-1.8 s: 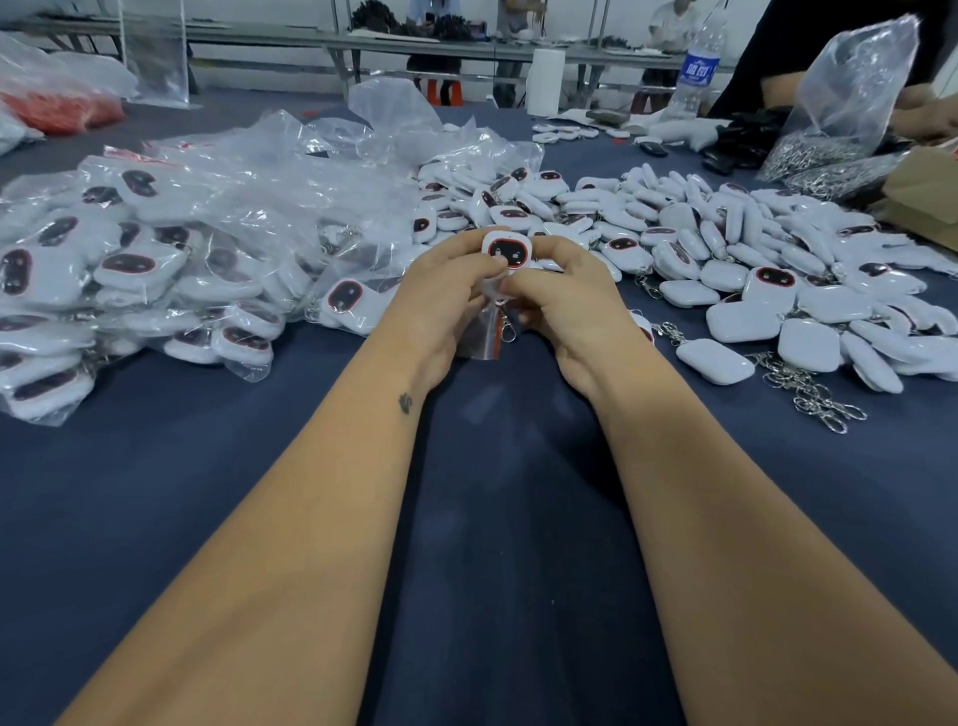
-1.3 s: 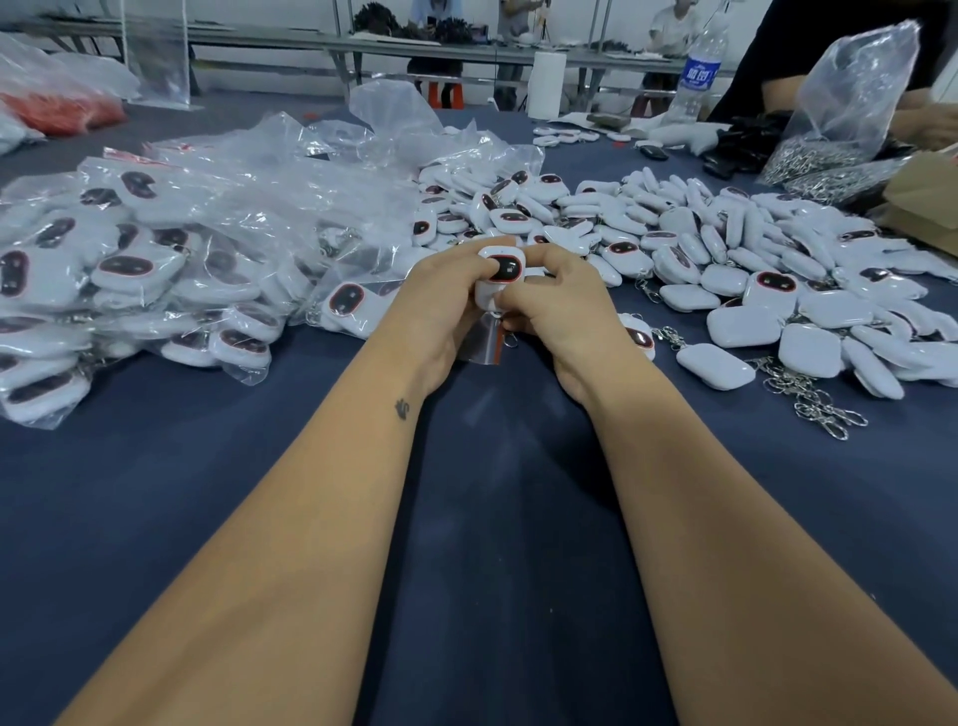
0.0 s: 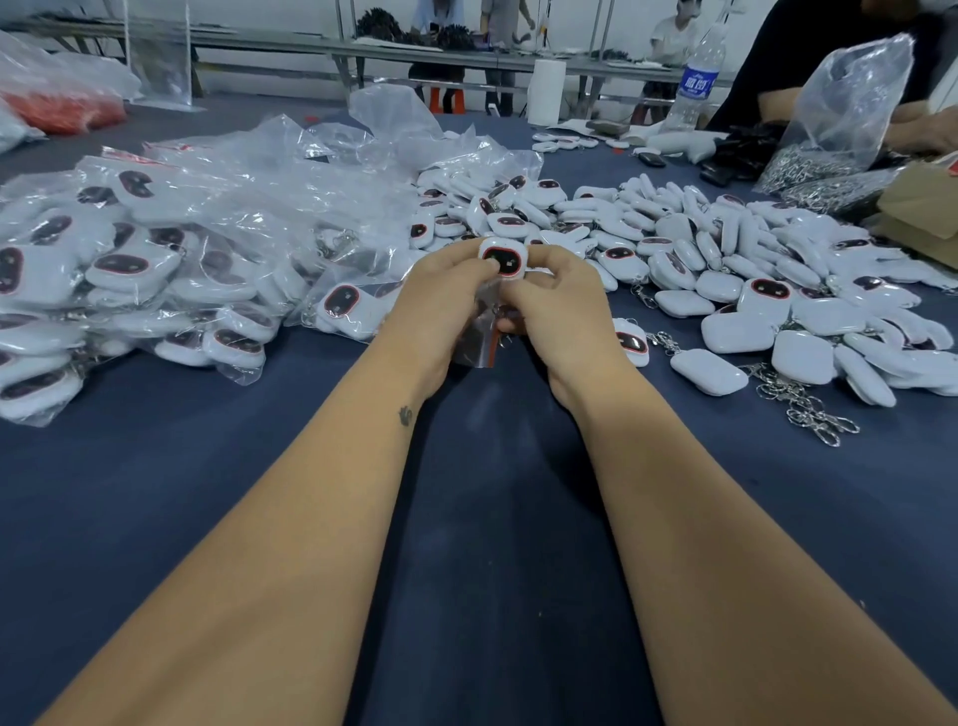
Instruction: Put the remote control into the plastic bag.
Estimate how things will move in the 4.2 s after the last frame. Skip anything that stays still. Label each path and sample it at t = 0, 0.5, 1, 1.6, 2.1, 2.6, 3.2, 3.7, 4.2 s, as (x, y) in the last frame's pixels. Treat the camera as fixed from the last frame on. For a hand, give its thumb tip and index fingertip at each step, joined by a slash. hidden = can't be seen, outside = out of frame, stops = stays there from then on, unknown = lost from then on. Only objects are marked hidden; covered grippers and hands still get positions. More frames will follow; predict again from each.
clear zip bag with red seal: (401, 310) (394, 301) (390, 294) (408, 288) (379, 300) stops
white keychain remote control: (501, 266) (562, 239) (509, 239) hidden hidden hidden hidden hidden hidden
white keychain remote control: (630, 343) (630, 343) (630, 343) (630, 343) (574, 310) (525, 281) (523, 287) (502, 273) (505, 275)
left hand: (491, 267)/(513, 242) (487, 299)/(482, 299) (451, 259)/(462, 235) (435, 226)/(441, 196) (423, 311)/(449, 286) (477, 258)/(487, 231) (525, 310)/(520, 258) (507, 287)/(510, 241) (497, 276)/(507, 243)
right hand: (499, 290)/(496, 260) (550, 251)/(566, 240) (501, 258)/(515, 234) (554, 249)/(544, 239) (536, 328)/(540, 281) (531, 285)/(547, 248) (525, 253)/(551, 233) (496, 288)/(487, 276) (501, 287)/(489, 288)

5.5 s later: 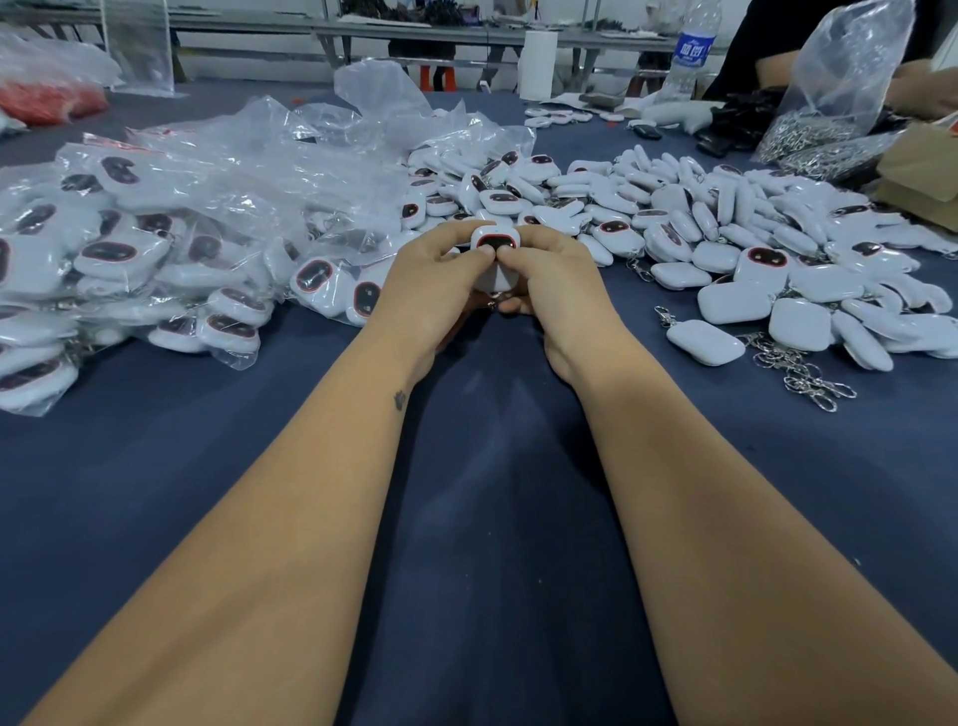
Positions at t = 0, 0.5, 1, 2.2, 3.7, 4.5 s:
clear zip bag with red seal: (371, 284) (371, 284) (379, 292) (414, 265) (370, 286) (370, 286)
white keychain remote control: (495, 254) (496, 254) (543, 222) hidden hidden hidden
white keychain remote control: hidden hidden hidden hidden (629, 280) (560, 250)
left hand: (485, 258)/(505, 236) (486, 252)/(502, 228) (473, 263)/(464, 269) (430, 200)/(432, 182) (533, 281)/(571, 265) (532, 247)/(553, 239)
right hand: (499, 254)/(486, 240) (496, 267)/(481, 243) (533, 236)/(539, 223) (530, 242)/(530, 208) (621, 298)/(622, 259) (550, 233)/(561, 219)

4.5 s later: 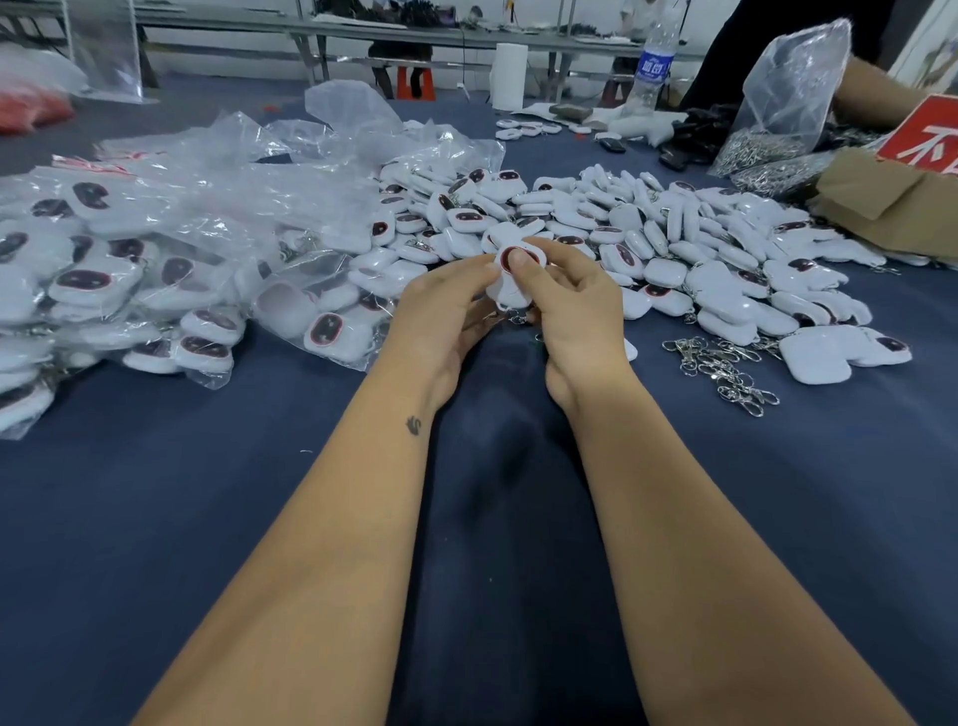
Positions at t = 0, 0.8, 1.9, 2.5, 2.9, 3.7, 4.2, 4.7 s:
clear zip bag with red seal: (335, 311) (335, 311) (335, 311) (335, 311) (335, 311) (328, 305) (372, 317) (370, 312)
white keychain remote control: (516, 274) (482, 285) (490, 291) (490, 290) (500, 277) (525, 260) (510, 241) hidden
left hand: (491, 271)/(510, 263) (482, 276)/(499, 248) (489, 290)/(509, 251) (481, 289)/(502, 256) (495, 280)/(512, 247) (414, 317)/(425, 308) (448, 289)/(446, 251) (442, 252)/(453, 217)
right hand: (507, 259)/(517, 246) (480, 305)/(474, 270) (494, 291)/(475, 272) (496, 288)/(481, 271) (500, 300)/(486, 271) (523, 271)/(529, 247) (503, 255)/(506, 230) (468, 306)/(442, 278)

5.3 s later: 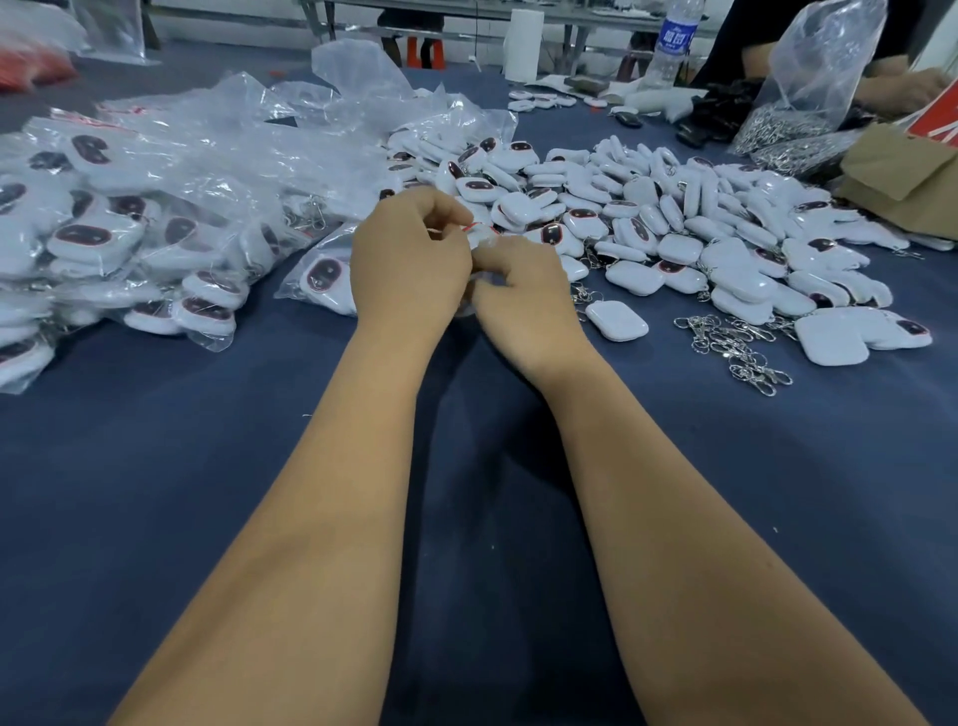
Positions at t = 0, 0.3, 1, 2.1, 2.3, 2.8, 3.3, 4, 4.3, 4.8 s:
clear zip bag with red seal: (367, 269) (362, 270) (346, 271) stops
white keychain remote control: hidden hidden (521, 264) (496, 258) (496, 257) (494, 257) (495, 257) (491, 255) (489, 254) (518, 238)
left hand: (444, 231)/(472, 215) (445, 292)/(486, 269) (511, 251)/(504, 219) (492, 243)/(515, 222) (491, 246)/(517, 225) (487, 248)/(516, 230) (495, 253)/(522, 238) (478, 256)/(510, 229) (478, 258)/(509, 236) (489, 228)/(509, 196)
right hand: (474, 290)/(445, 299) (539, 286)/(555, 261) (546, 255)/(544, 266) (490, 273)/(477, 255) (495, 273)/(477, 249) (500, 256)/(477, 252) (504, 258)/(484, 263) (497, 258)/(474, 252) (495, 257)/(474, 253) (523, 236)/(515, 244)

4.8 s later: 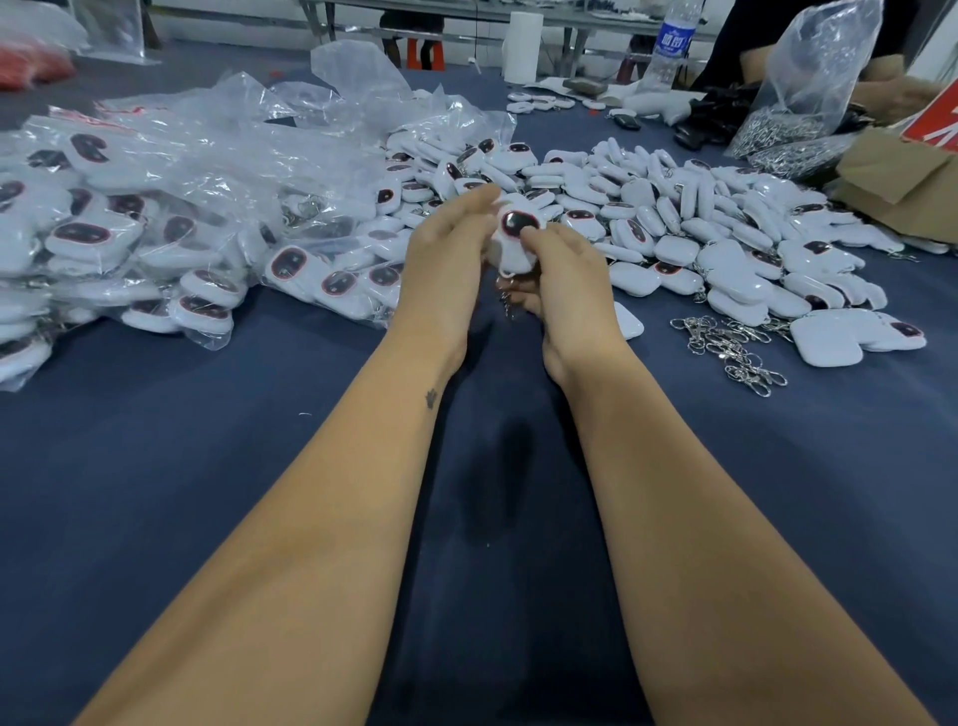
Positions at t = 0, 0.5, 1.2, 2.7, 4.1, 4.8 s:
clear zip bag with red seal: (341, 272) (361, 274) (359, 266) (337, 270) stops
white keychain remote control: (515, 238) (532, 237) (454, 236) hidden hidden hidden
white keychain remote control: hidden hidden hidden (533, 259) (492, 246) (488, 249)
left hand: (486, 228)/(506, 196) (437, 242)/(419, 241) (427, 203)/(441, 199) (465, 275)/(520, 237) (475, 243)/(505, 208) (474, 244)/(501, 211)
right hand: (520, 236)/(512, 243) (521, 261)/(529, 234) (455, 266)/(461, 246) (537, 269)/(534, 240) (486, 270)/(482, 225) (490, 261)/(478, 233)

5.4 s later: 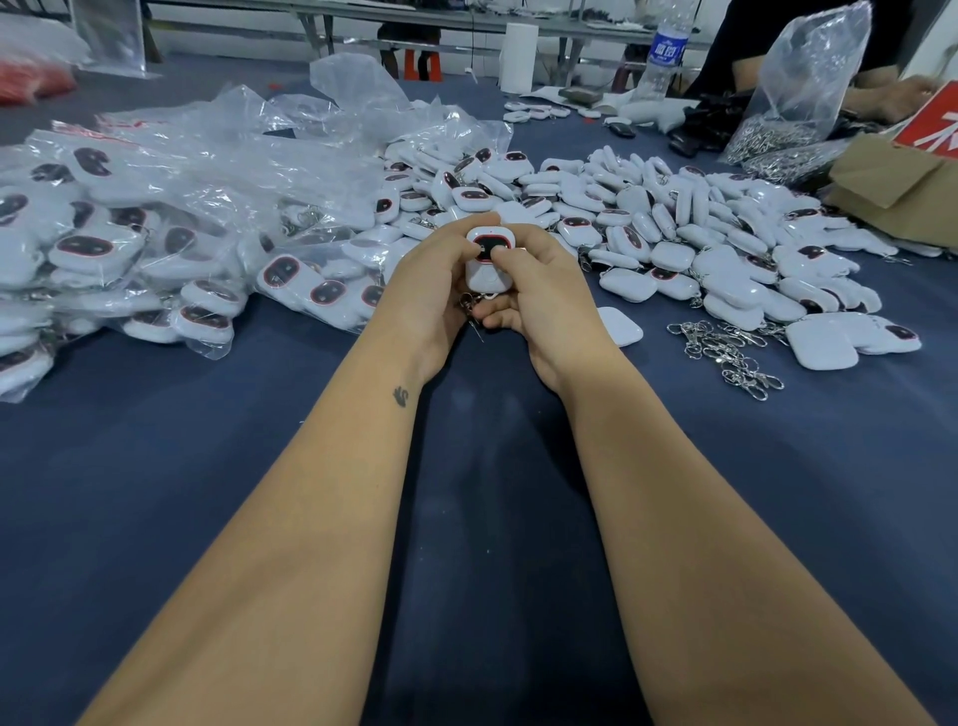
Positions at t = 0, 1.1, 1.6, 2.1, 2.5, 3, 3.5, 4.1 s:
clear zip bag with red seal: (337, 277) (337, 277) (340, 282) (370, 281) (370, 281) (354, 284) (343, 287) (343, 287)
white keychain remote control: (488, 257) (517, 247) (521, 234) (467, 259) (455, 263) hidden hidden hidden
white keychain remote control: (618, 326) (618, 326) (618, 326) (618, 326) (618, 326) (618, 326) (569, 301) (518, 275)
left hand: (474, 251)/(501, 219) (499, 233)/(514, 191) (436, 271)/(442, 257) (437, 221)/(443, 200) (438, 219)/(450, 200) (452, 235)/(471, 217) (502, 234)/(535, 220) (494, 263)/(506, 240)
right hand: (493, 251)/(479, 239) (521, 242)/(510, 233) (506, 261)/(506, 247) (450, 287)/(453, 255) (455, 270)/(446, 255) (441, 300)/(440, 278) (555, 294)/(545, 273) (536, 273)/(537, 229)

